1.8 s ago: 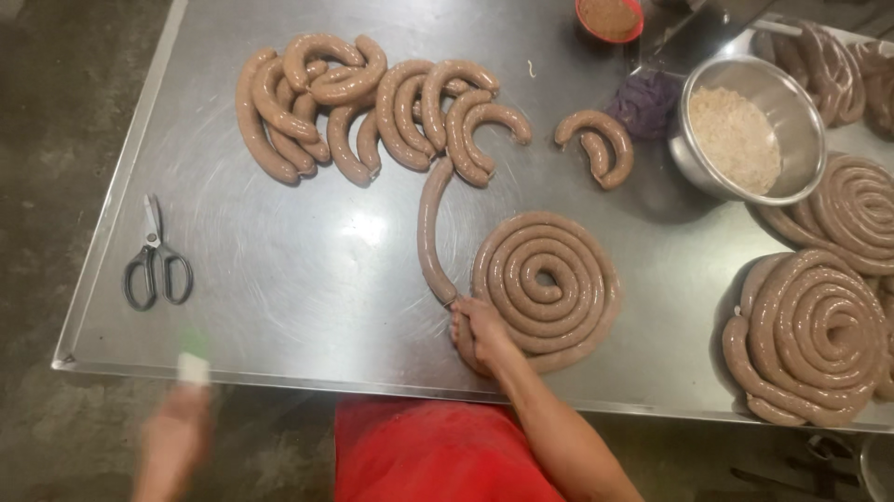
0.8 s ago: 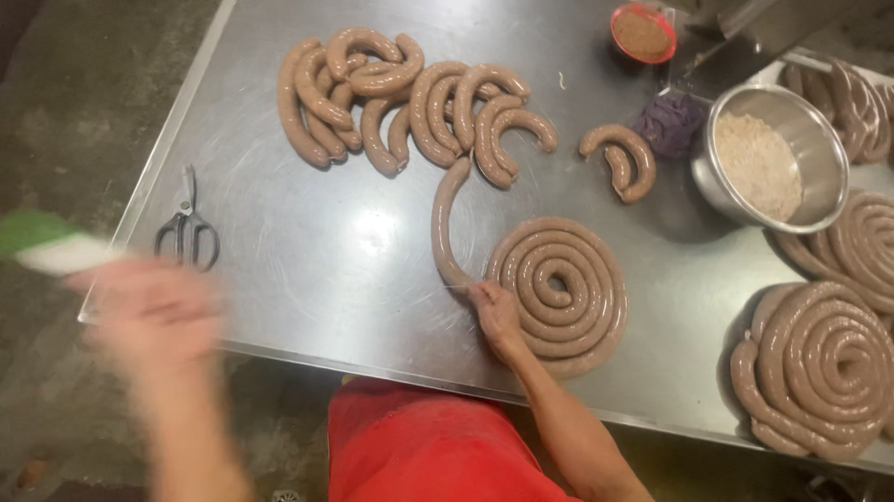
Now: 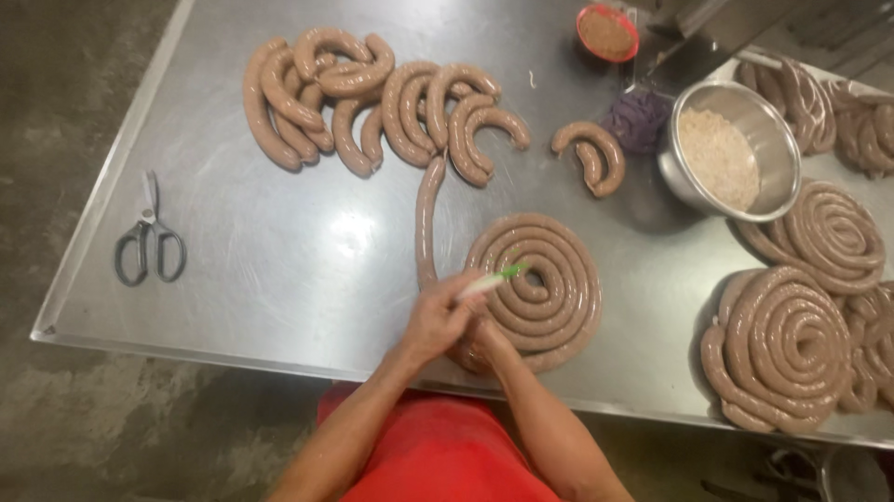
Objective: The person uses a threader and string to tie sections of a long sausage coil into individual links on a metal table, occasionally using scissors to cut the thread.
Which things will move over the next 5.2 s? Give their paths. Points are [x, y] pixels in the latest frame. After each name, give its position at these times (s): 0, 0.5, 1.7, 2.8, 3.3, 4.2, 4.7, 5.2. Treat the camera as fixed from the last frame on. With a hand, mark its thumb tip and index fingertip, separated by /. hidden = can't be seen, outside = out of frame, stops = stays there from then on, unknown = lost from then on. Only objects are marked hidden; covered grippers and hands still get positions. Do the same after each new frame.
green and white threader with string: [485, 283] [99, 289] [199, 231] [159, 234] [250, 262] [250, 262] [250, 262] [408, 288]
black-handled scissors: [149, 229] [149, 229] [149, 229] [149, 229] [180, 253] [426, 340] [201, 279] [192, 272]
single sausage link: [425, 223] [437, 223] [439, 231] [437, 228] [427, 235] [430, 232] [416, 208] [414, 81]
left hand: [475, 315]/[480, 291] [278, 289]/[294, 306] [268, 261]/[278, 285] [204, 225]/[219, 252] [199, 268]/[170, 258] [414, 370]/[429, 335] [216, 296]/[190, 284] [400, 303]/[408, 290]
right hand: [452, 306]/[445, 307] [454, 302]/[460, 303] [454, 303]/[461, 307] [451, 297]/[453, 301] [459, 301]/[460, 300] [459, 314]/[452, 302] [417, 273]/[422, 237] [450, 134]/[449, 118]

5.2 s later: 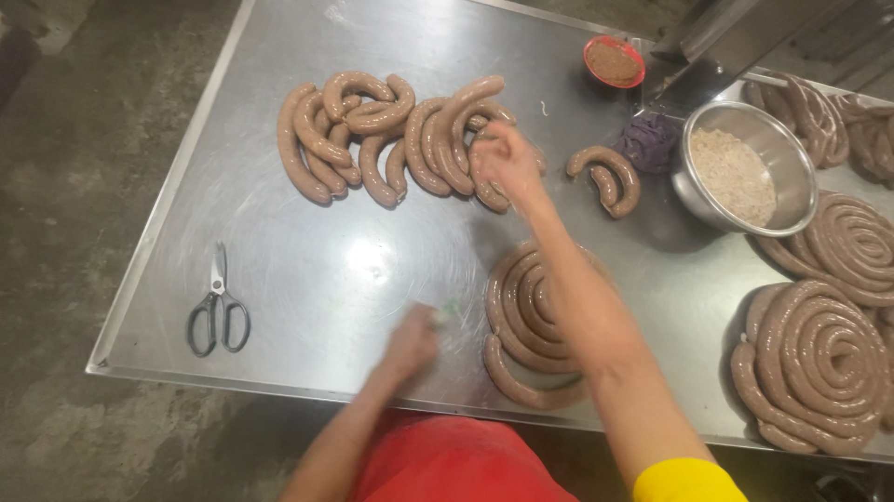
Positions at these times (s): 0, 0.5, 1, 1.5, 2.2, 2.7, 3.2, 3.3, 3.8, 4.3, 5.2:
green and white threader with string: [439, 318] [463, 295] [506, 350] [436, 390] [349, 495] [251, 456] [311, 465] [316, 438] [546, 365] [277, 439] [391, 321]
long sausage coil: [542, 315] [596, 333] [633, 304] [614, 311] [614, 312] [604, 304] [591, 297] [589, 307] [583, 316] [584, 311] [586, 321]
single sausage link: [447, 120] [462, 137] stops
left hand: [429, 331]/[436, 319] [466, 301]/[472, 295] [491, 367]/[500, 339] [435, 404]/[435, 387] outside/[357, 476] [262, 459]/[276, 460] [317, 467]/[310, 465] [325, 444]/[319, 442] [517, 352]/[528, 331] [272, 445]/[263, 441] unknown
right hand: [482, 170]/[480, 155] [583, 291]/[594, 278] [504, 362]/[503, 322] [541, 313]/[539, 312] [526, 334]/[525, 328] [502, 348]/[509, 350] [495, 340]/[488, 342] [487, 343]/[478, 338] [480, 342]/[475, 342] [484, 330]/[479, 334] [494, 328]/[494, 331]

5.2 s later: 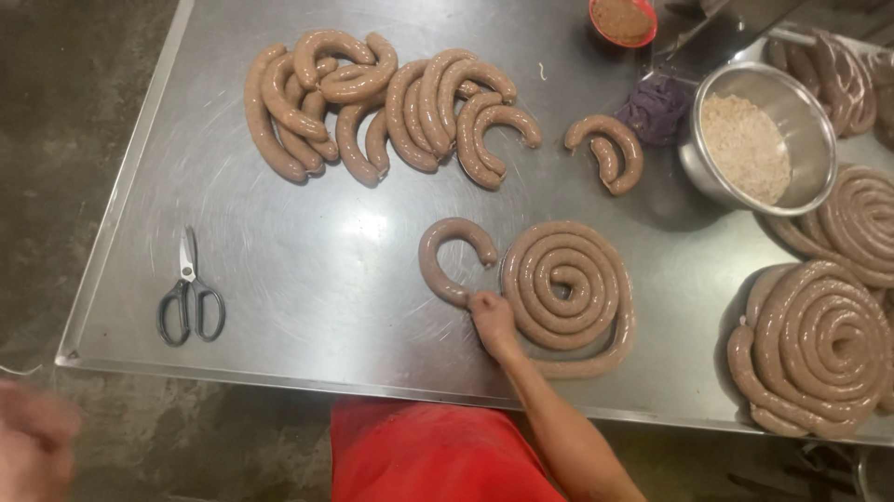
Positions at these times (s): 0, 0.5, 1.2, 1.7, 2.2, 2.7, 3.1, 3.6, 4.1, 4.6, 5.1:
green and white threader with string: [359, 299] [423, 227] [233, 388] [456, 296] [234, 333] [457, 277] [455, 365] [370, 356] [458, 323] [289, 276] [358, 292]
right hand: [471, 299]/[471, 302] [457, 290]/[438, 300] [451, 284]/[444, 288] [438, 296]/[435, 291] [443, 286]/[440, 293] [449, 298]/[439, 291] [445, 298]/[442, 299] [463, 297]/[451, 296] [467, 297]/[451, 301] [437, 302]/[446, 302] [483, 294]/[481, 279]

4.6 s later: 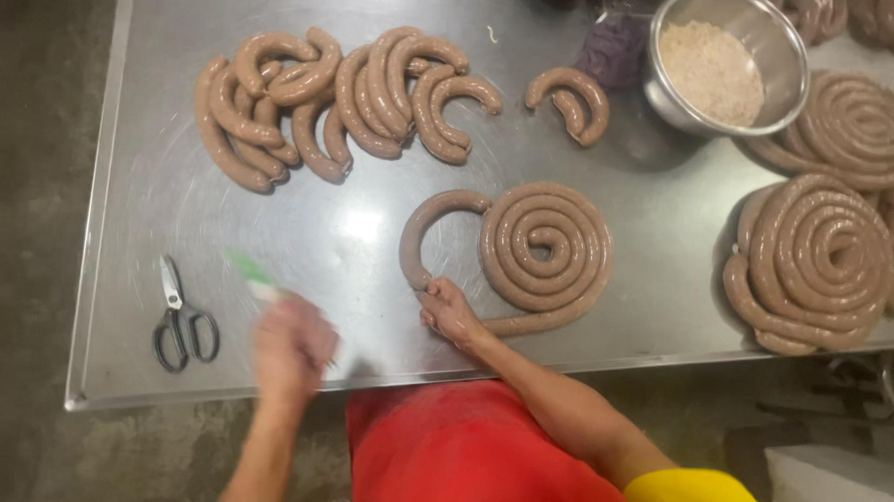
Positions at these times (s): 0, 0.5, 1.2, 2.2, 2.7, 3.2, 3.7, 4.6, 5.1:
green and white threader with string: [265, 290] [347, 296] [408, 214] [409, 120] [230, 289] [280, 340] [295, 266] [412, 272] [260, 245]
long sausage coil: [545, 251] [548, 257] [661, 233] [614, 271] [593, 267] [593, 266] [599, 268] [596, 289] [604, 285]
tied pair of sausage links: hidden [424, 274] [448, 268] [388, 148] [371, 108] [368, 117] [383, 110] [375, 142] [382, 143]
left hand: [222, 294]/[245, 320] [359, 306]/[359, 307] [428, 230]/[407, 217] [407, 132]/[409, 119] [217, 284]/[246, 264] [265, 338]/[293, 322] [295, 273]/[315, 267] [406, 282]/[409, 273] [269, 244]/[266, 246]
right hand: [428, 294]/[437, 294] [472, 280]/[469, 265] [598, 322]/[606, 289] [437, 284]/[453, 250] [440, 256]/[436, 258] [397, 292]/[415, 273] [414, 249]/[425, 246] [432, 288]/[429, 283] [446, 286]/[446, 297]

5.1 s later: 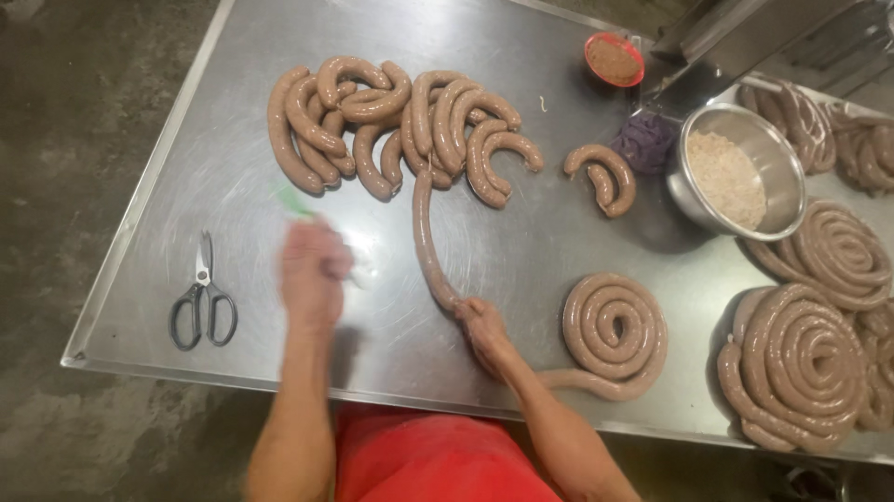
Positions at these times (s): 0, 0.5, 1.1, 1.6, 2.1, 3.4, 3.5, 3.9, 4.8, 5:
green and white threader with string: [319, 234] [461, 299] [345, 394] [415, 283] [188, 227] [178, 289] [285, 367] [417, 310] [406, 327] [475, 308]
left hand: [327, 235]/[324, 236] [455, 273]/[465, 280] [355, 390]/[355, 398] [408, 298]/[410, 290] [252, 244]/[269, 259] [198, 307]/[213, 315] [293, 380]/[297, 386] [409, 324]/[409, 321] [405, 350]/[399, 351] [463, 312]/[470, 299]
right hand: [463, 308]/[460, 319] [469, 300]/[458, 301] [473, 298]/[469, 301] [467, 310]/[470, 304] [470, 307]/[469, 315] [456, 313]/[460, 323] [460, 315]/[458, 322] [478, 313]/[478, 309] [472, 311]/[471, 312] [466, 317]/[462, 311]

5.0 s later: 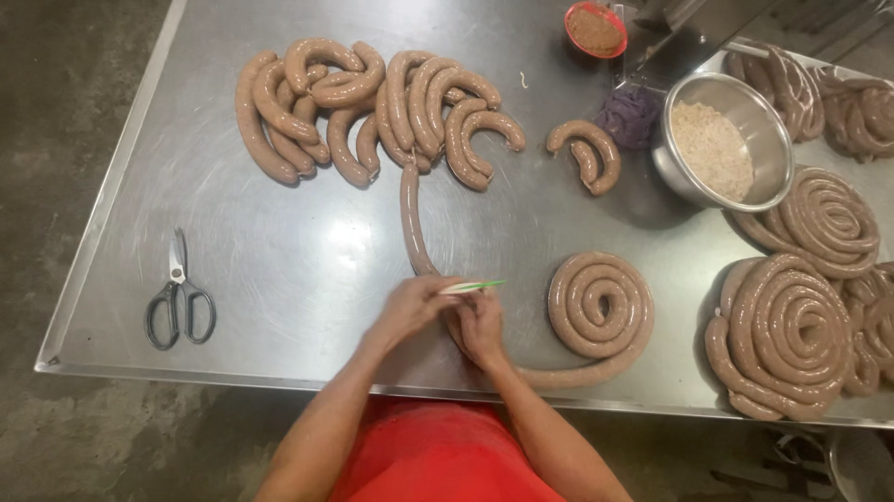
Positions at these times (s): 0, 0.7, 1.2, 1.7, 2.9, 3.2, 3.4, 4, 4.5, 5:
green and white threader with string: [464, 289] [249, 242] [468, 302] [319, 247] [468, 356] [223, 256] [273, 266] [286, 286] stops
black-handled scissors: [179, 287] [179, 287] [179, 287] [179, 287] [179, 287] [179, 287] [179, 287] [199, 273] [412, 348] [365, 340]
long sausage coil: [601, 308] [607, 300] [607, 296] [616, 291] [611, 298] [584, 287] [575, 292] [602, 294] [602, 304] [598, 307]
tied pair of sausage links: [411, 162] [412, 153] [418, 151] [427, 148] [419, 155] [399, 151] [395, 154] [417, 149] [416, 158] [410, 156]
left hand: [451, 294]/[458, 280] [308, 267]/[327, 283] [454, 308]/[459, 297] [373, 273]/[387, 287] [462, 365]/[463, 348] [277, 255]/[300, 269] [273, 256]/[289, 268] [226, 293]/[210, 288] [405, 379]/[416, 343] [368, 343]/[367, 321]
right hand: [456, 298]/[453, 293] [453, 293]/[457, 294] [479, 314]/[496, 287] [455, 289]/[459, 292] [455, 297]/[449, 302] [435, 294]/[437, 297] [426, 297]/[434, 294] [469, 285]/[471, 280] [463, 305]/[450, 296] [460, 299]/[454, 280]

